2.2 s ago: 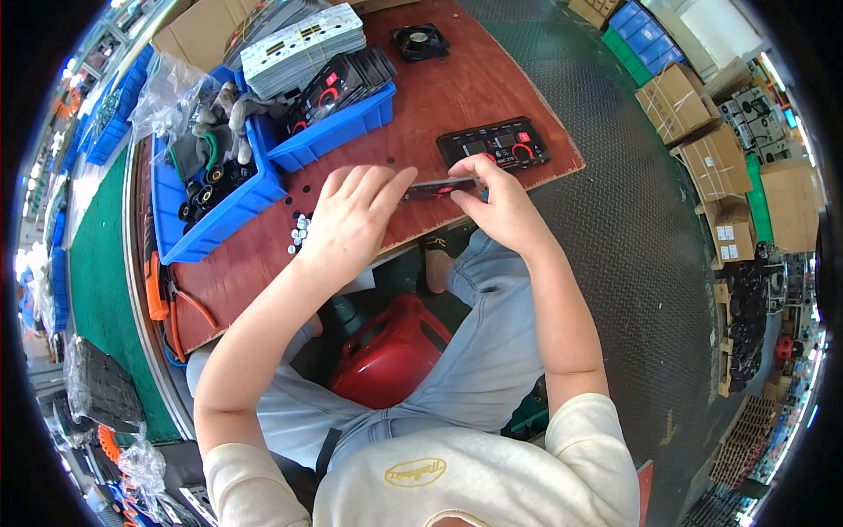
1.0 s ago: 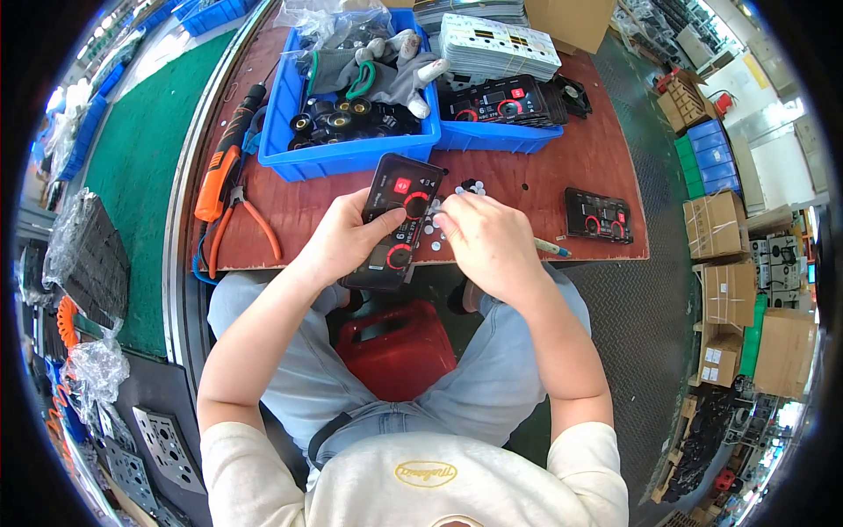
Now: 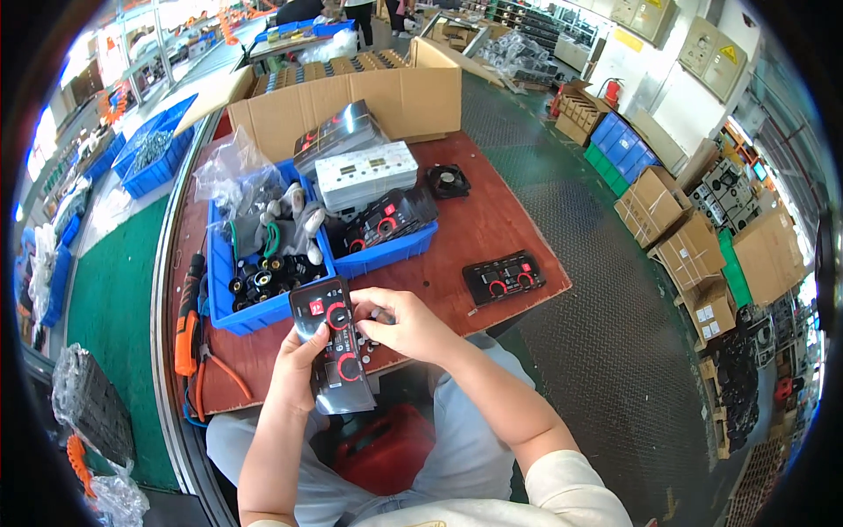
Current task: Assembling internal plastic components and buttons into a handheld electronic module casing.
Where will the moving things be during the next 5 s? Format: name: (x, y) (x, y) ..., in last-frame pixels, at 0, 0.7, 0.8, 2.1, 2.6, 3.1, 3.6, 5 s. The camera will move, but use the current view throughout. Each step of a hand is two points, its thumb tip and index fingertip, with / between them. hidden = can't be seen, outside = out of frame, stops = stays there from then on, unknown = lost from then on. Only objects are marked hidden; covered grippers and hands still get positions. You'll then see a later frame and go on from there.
black control panel overlay with red dials: (331, 345) (320, 340) (320, 340) (339, 295) (356, 291) (378, 299) (350, 300) (381, 209)
pen-shaped craft knife with blue tip: (383, 316) (433, 322) (434, 323) (396, 284) (455, 320) (455, 334) (421, 328) (438, 337)
left hand: (324, 325)/(329, 314) (310, 324)/(313, 314) (309, 323)/(312, 313) (351, 323)/(355, 309) (357, 326)/(365, 317) (362, 331)/(366, 310) (350, 321)/(356, 307) (339, 225)/(337, 220)
right hand: (356, 326)/(344, 304) (375, 319)/(376, 316) (374, 319)/(375, 315) (393, 287)/(391, 291) (378, 322)/(381, 317) (378, 322)/(382, 318) (382, 320)/(375, 317) (378, 331)/(380, 323)

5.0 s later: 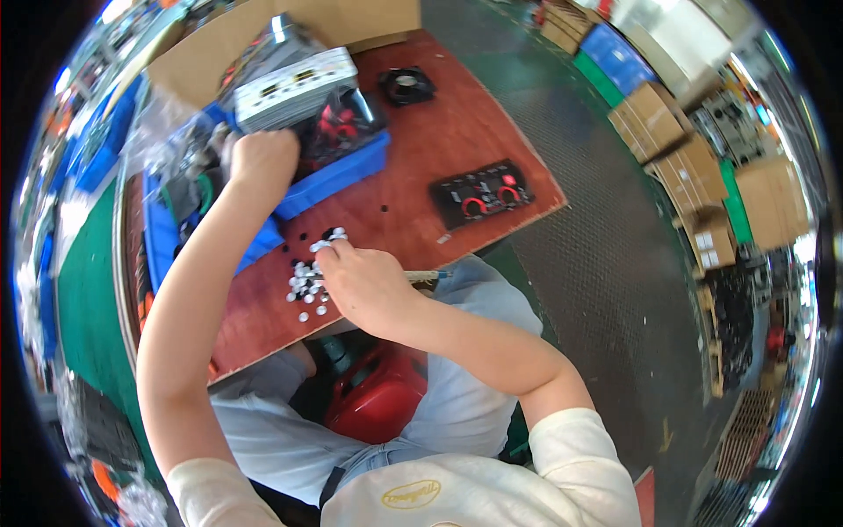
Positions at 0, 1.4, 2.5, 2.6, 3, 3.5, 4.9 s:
black control panel overlay with red dials: (332, 129) (318, 146) stops
black control panel overlay with red dials: (481, 192) (481, 192) (478, 189) (481, 187) (478, 180) (450, 200) (276, 296)
pen-shaped craft knife with blue tip: (406, 275) (533, 184) (532, 182) (536, 182) (535, 225) (518, 219) (392, 272)
left hand: (280, 158)/(278, 152) (451, 223)/(442, 194) (445, 215)/(441, 194) (445, 213)/(441, 194) (440, 217)/(440, 187) (447, 212)/(440, 181) (284, 301)/(286, 292)
right hand: (334, 277)/(334, 268) (519, 181)/(526, 184) (518, 170)/(515, 183) (521, 168)/(515, 183) (513, 176)/(509, 185) (481, 187)/(474, 183) (304, 286)/(307, 279)

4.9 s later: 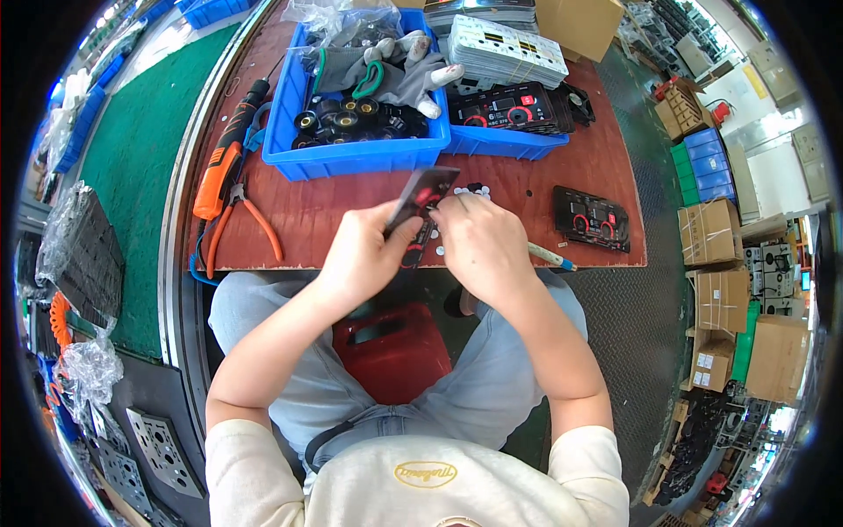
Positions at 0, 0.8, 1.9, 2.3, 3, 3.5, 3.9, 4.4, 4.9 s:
black control panel overlay with red dials: (418, 215) (395, 225) (418, 187) (439, 174) (407, 173) (372, 168) (364, 159) (513, 56) (498, 102)
pen-shaped craft knife with blue tip: (533, 249) (480, 203) (523, 235) (542, 250) (482, 234) (463, 212) (518, 246) (518, 237) (508, 238)
left hand: (415, 224)/(417, 216) (404, 211)/(409, 205) (425, 221)/(435, 214) (430, 217)/(433, 215) (412, 202)/(421, 189) (383, 196)/(388, 184) (372, 193)/(377, 179) (476, 84)/(474, 61) (482, 115)/(475, 80)
right hand: (440, 220)/(446, 215) (468, 215)/(466, 203) (479, 205)/(494, 203) (453, 224)/(460, 223) (438, 218)/(429, 197) (443, 213)/(453, 211) (458, 221)/(455, 218) (456, 216)/(453, 203) (438, 229)/(444, 217)

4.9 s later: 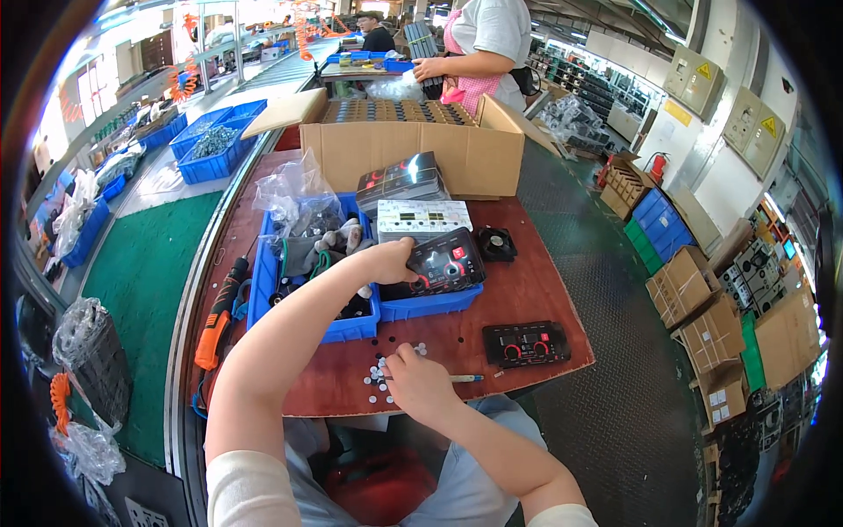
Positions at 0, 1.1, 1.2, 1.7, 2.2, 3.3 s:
black control panel overlay with red dials: (526, 343) (526, 343) (526, 343) (526, 343) (525, 343) (473, 368)
pen-shaped craft knife with blue tip: (452, 378) (567, 340) (566, 340) (568, 340) (568, 339) (529, 360)
left hand: (418, 281)/(411, 249) (498, 358)/(503, 320) (499, 366)/(505, 324) (499, 363)/(508, 318) (497, 365)/(505, 324) (464, 379)/(468, 363)
right hand: (393, 380)/(396, 370) (563, 338)/(566, 339) (561, 341)/(565, 341) (565, 341)/(566, 338) (565, 341)/(564, 339) (505, 363)/(507, 358)

